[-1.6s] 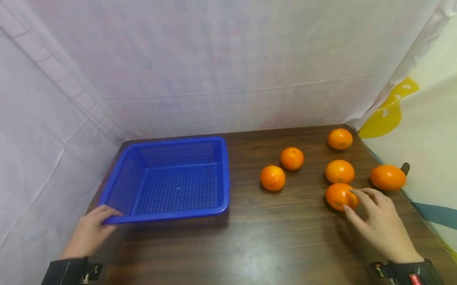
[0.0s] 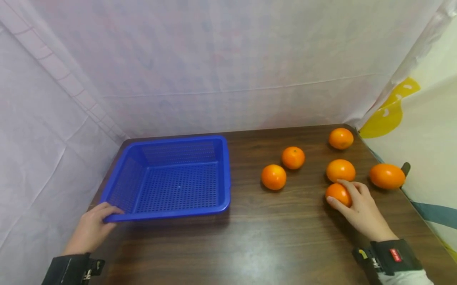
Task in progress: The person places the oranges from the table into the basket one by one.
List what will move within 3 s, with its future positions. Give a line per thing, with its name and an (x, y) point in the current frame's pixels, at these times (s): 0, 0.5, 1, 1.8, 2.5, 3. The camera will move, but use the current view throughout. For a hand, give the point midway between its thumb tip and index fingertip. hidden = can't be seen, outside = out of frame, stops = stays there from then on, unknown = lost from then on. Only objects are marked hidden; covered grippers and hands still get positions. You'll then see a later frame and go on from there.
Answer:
orange: (340, 196) (327, 191) (303, 185) (258, 177) (224, 177) (210, 181)
right hand: (331, 188) (316, 185) (292, 180) (247, 174) (214, 178) (199, 183)

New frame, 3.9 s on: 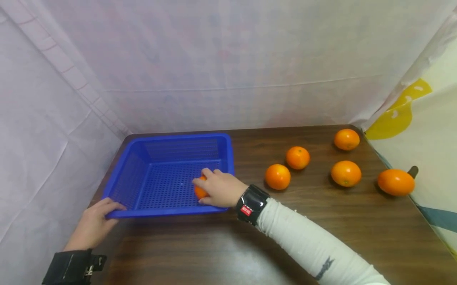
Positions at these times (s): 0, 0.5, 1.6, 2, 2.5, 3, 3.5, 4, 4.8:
right hand: (194, 192) (196, 196) (201, 180) (222, 171) (239, 169) (253, 169) (263, 171) (265, 174) (265, 175)

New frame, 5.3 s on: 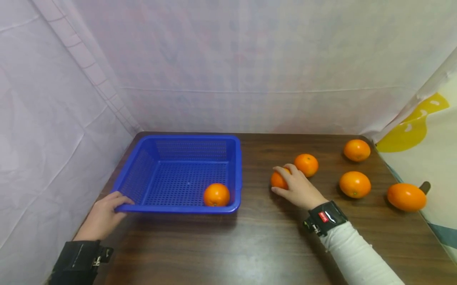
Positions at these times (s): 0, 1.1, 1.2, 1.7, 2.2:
orange: (282, 180) (267, 169) (265, 169) (251, 163) (242, 160)
right hand: (270, 178) (254, 169) (252, 168) (240, 163) (230, 161)

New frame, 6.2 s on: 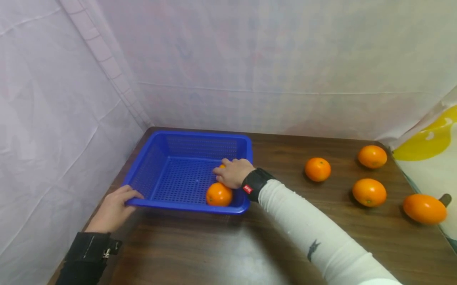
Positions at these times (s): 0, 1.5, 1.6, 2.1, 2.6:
right hand: (212, 174) (211, 168) (211, 168) (219, 165) (232, 161)

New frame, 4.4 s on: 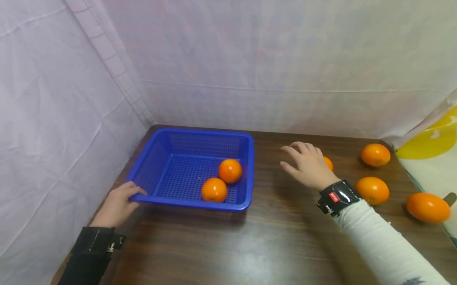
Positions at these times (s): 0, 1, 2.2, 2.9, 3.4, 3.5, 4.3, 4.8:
orange: (321, 167) (321, 167) (319, 166) (319, 165) (319, 165) (319, 165) (313, 161) (298, 156)
right hand: (279, 156) (302, 158) (305, 163) (305, 163) (305, 163) (306, 163) (299, 159) (284, 156)

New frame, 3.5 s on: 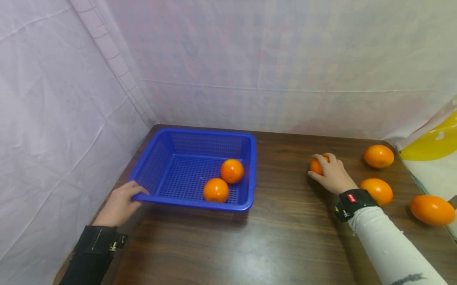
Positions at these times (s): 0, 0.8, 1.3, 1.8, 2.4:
orange: (321, 166) (315, 162) (300, 157) (288, 157) (266, 156)
right hand: (308, 164) (301, 159) (286, 156) (273, 158) (252, 157)

